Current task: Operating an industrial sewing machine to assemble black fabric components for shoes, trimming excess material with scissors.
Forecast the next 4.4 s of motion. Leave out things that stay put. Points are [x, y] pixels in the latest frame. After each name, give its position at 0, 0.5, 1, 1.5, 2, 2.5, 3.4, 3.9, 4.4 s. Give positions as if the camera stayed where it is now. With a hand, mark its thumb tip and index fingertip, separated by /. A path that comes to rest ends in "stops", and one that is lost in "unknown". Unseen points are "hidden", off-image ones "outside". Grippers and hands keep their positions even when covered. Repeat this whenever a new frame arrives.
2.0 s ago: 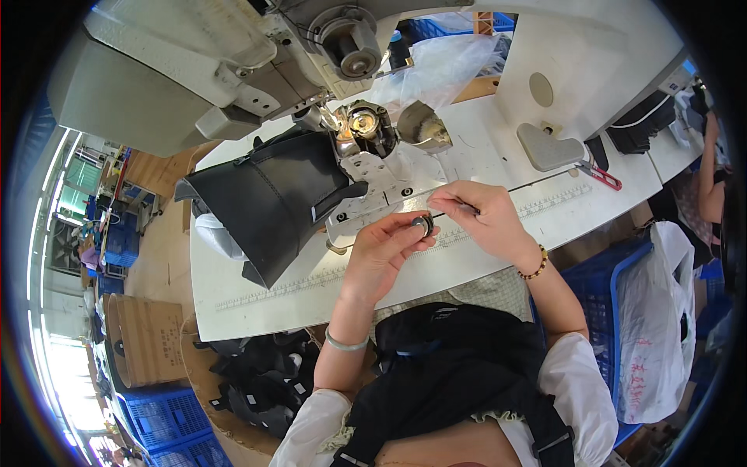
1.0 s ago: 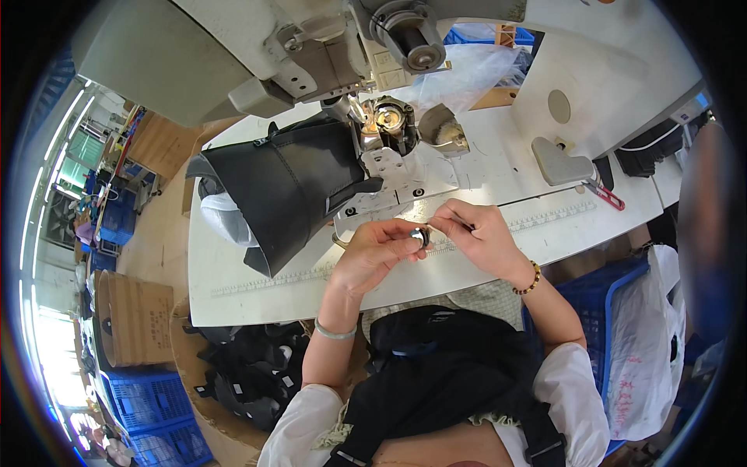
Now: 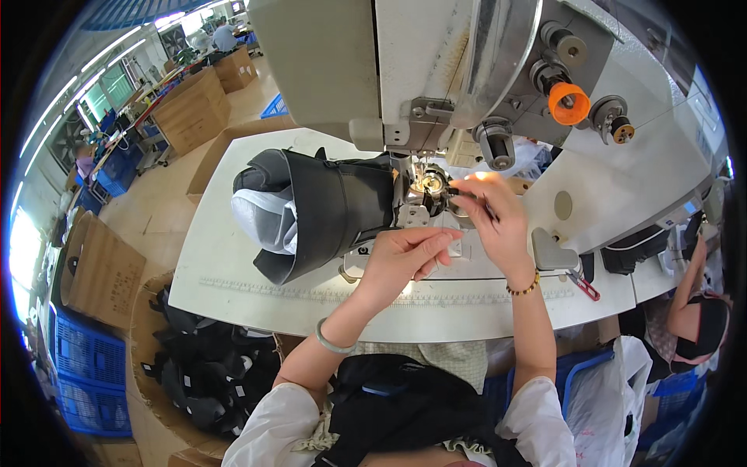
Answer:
small round metal bobbin case: [451, 190] [443, 188] [437, 185] stops
blue-handled thread snips: [489, 211] [467, 202] [480, 189] [476, 189] [470, 223] [475, 183] [483, 178] [487, 176] [514, 196]
black shoe upper with white lining: [317, 210] [317, 210] [317, 210] [317, 210] [317, 210] [317, 210] [331, 224] [334, 235] [334, 237]
left hand: [441, 234]/[455, 234] [429, 227]/[435, 212] [429, 228]/[438, 219] [414, 211]/[430, 210] [417, 242]/[428, 239] [394, 233]/[387, 227] [390, 128]/[397, 123] [388, 146]/[395, 142] [378, 144]/[385, 143]
right hand: [460, 206]/[459, 189] [448, 195]/[444, 178] [453, 192]/[452, 183] [448, 191]/[445, 182] [442, 215]/[437, 195] [469, 143]/[465, 144] [455, 127]/[460, 127] [460, 150]/[455, 163] [473, 158]/[472, 185]

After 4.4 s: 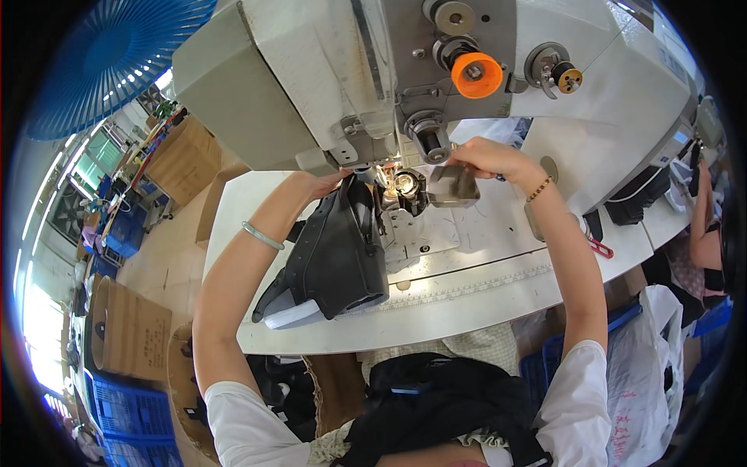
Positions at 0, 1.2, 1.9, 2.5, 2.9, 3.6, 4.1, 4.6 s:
blue-handled thread snips: [495, 175] [471, 187] [469, 187] [467, 192] [462, 187] [468, 226] [472, 254] [472, 254]
black shoe upper with white lining: [335, 255] [330, 259] [328, 259] [329, 262] [328, 260] [329, 261] [329, 256] [304, 206]
curved metal bobbin cover: [452, 184] [416, 187] [414, 189] [412, 190] [405, 188] stops
left hand: [353, 158]/[360, 155] [356, 180]/[353, 178] [350, 189]/[364, 192] [352, 180]/[356, 173] [350, 183]/[354, 176] [331, 127]/[325, 118] [388, 345]/[358, 316] [323, 200]/[312, 195]
right hand: [443, 149]/[453, 174] [449, 189]/[440, 185] [449, 192]/[440, 185] [438, 201]/[433, 183] [439, 200]/[436, 192] [435, 169]/[431, 152] [471, 223]/[475, 206] [390, 152]/[384, 146]

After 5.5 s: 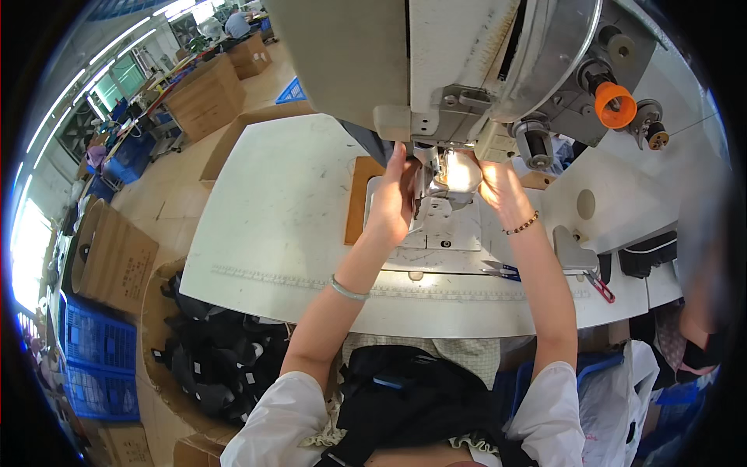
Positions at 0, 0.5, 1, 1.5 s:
black shoe upper with white lining: [376, 142] [391, 153] [388, 161] [386, 163]
left hand: [392, 145]/[416, 146] [401, 129]/[418, 151] [405, 144]/[412, 168] [409, 151]/[413, 167]
right hand: [471, 142]/[458, 136] [457, 149]/[448, 155] [466, 161]/[464, 177] [468, 170]/[477, 193]

